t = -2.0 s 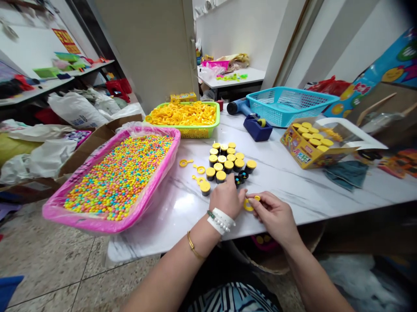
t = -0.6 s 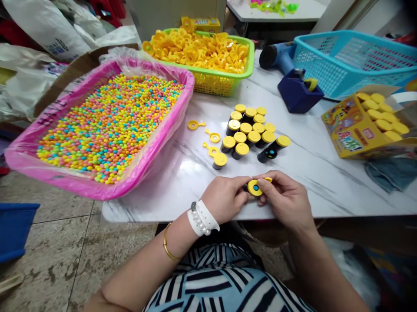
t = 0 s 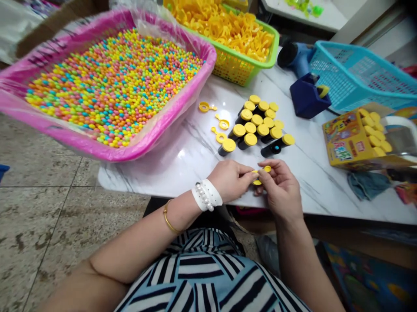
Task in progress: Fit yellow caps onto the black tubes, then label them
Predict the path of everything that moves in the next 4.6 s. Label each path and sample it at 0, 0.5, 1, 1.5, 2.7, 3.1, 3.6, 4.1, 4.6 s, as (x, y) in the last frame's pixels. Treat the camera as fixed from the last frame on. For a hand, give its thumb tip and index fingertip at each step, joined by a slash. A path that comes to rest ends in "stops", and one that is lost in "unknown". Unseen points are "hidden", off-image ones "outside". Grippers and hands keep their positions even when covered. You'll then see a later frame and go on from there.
black tube: (251, 180) (251, 182) (248, 185) (238, 164) (279, 157) (283, 158) stops
yellow flip cap: (257, 178) (256, 182) (254, 181) (230, 159) (279, 149) (291, 154) stops
black tube: (272, 148) (272, 148) (272, 148) (272, 148) (272, 148) (272, 148) (272, 148) (247, 182) (243, 183)
yellow flip cap: (220, 138) (220, 138) (220, 138) (220, 138) (185, 192) (219, 189) (275, 190) (286, 186) (251, 189)
left hand: (256, 177)/(254, 192) (259, 190)/(256, 179) (249, 189)/(248, 181) (207, 180)/(211, 174) (176, 194)/(177, 194) (215, 192)/(212, 190) (270, 186)/(267, 164) (255, 190)/(257, 176) (249, 190)/(245, 183)
right hand: (259, 173)/(259, 169) (268, 172)/(258, 172) (251, 184)/(252, 174) (280, 158)/(285, 152) (275, 165)/(279, 144) (287, 170)/(303, 157) (278, 188)/(268, 182) (296, 189)/(287, 182) (255, 180)/(249, 169)

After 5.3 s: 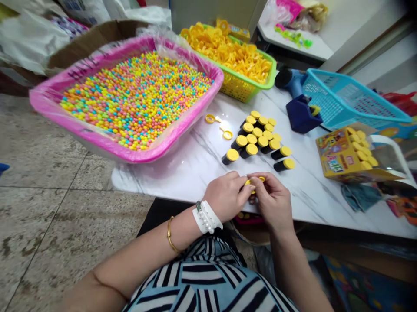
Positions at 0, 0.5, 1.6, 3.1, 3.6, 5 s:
black tube: (243, 186) (242, 185) (236, 187) (257, 178) (256, 175) (257, 168)
yellow flip cap: (250, 184) (249, 184) (247, 188) (268, 175) (265, 176) (282, 176)
left hand: (252, 188)/(248, 192) (249, 194)/(248, 187) (245, 192)/(246, 187) (261, 182)/(262, 175) (260, 180)/(260, 180) (265, 177)/(257, 165)
right hand: (252, 179)/(249, 180) (248, 187)/(245, 173) (242, 182)/(243, 178) (266, 169)/(266, 172) (269, 170)/(266, 174) (283, 181)/(284, 172)

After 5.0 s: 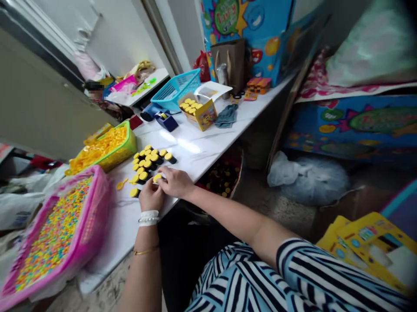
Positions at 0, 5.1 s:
black tube: (156, 183) (169, 182)
right hand: (159, 179)/(157, 174) (220, 200)/(225, 196)

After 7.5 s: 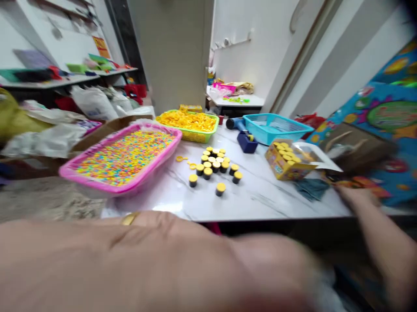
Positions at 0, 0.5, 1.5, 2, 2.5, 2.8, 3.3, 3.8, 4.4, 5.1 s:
stack of yellow printed labels: hidden (354, 188) (195, 209) (184, 210) (191, 201) stops
yellow printed label: hidden hidden hidden hidden hidden hidden hidden hidden (184, 223) (192, 243)

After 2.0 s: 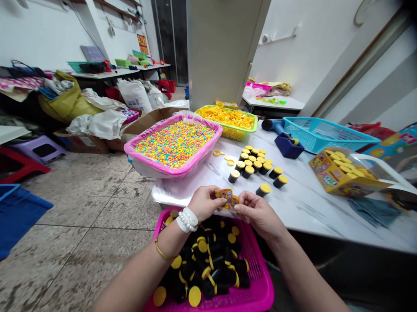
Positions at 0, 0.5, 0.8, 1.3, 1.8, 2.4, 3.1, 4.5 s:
stack of yellow printed labels: (227, 199) (231, 192) stops
yellow printed label: hidden hidden hidden hidden hidden (225, 212) (234, 233) (230, 209)
left hand: (230, 202)/(227, 200) (229, 195)/(229, 187) (227, 194)/(229, 182) (226, 203)/(231, 189) (231, 201)/(232, 200) (223, 225)/(222, 225) (222, 234)/(226, 241) (230, 210)/(224, 220)
right hand: (234, 205)/(241, 206) (302, 194)/(308, 195) (273, 206)/(270, 200) (236, 206)/(232, 199) (234, 191)/(232, 183) (231, 219)/(224, 208) (238, 230)/(237, 238) (259, 192)/(259, 181)

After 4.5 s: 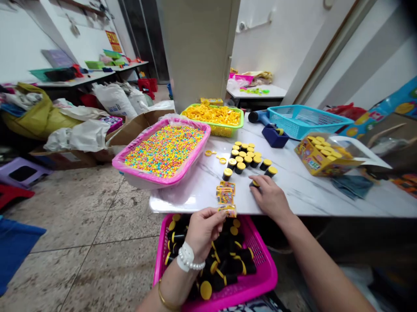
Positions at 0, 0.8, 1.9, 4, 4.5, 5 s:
black tube: (254, 185) (263, 211) (261, 212) hidden hidden (254, 221)
yellow flip cap: (256, 182) (274, 213) (271, 214) hidden hidden (263, 227)
yellow printed label: (227, 211) (249, 213) (251, 210) hidden hidden (255, 219)
left hand: (228, 212)/(224, 222) (249, 208)/(243, 211) (263, 215)/(254, 206) unknown
right hand: (253, 188)/(252, 178) (267, 214)/(262, 204) (267, 219)/(261, 206) unknown

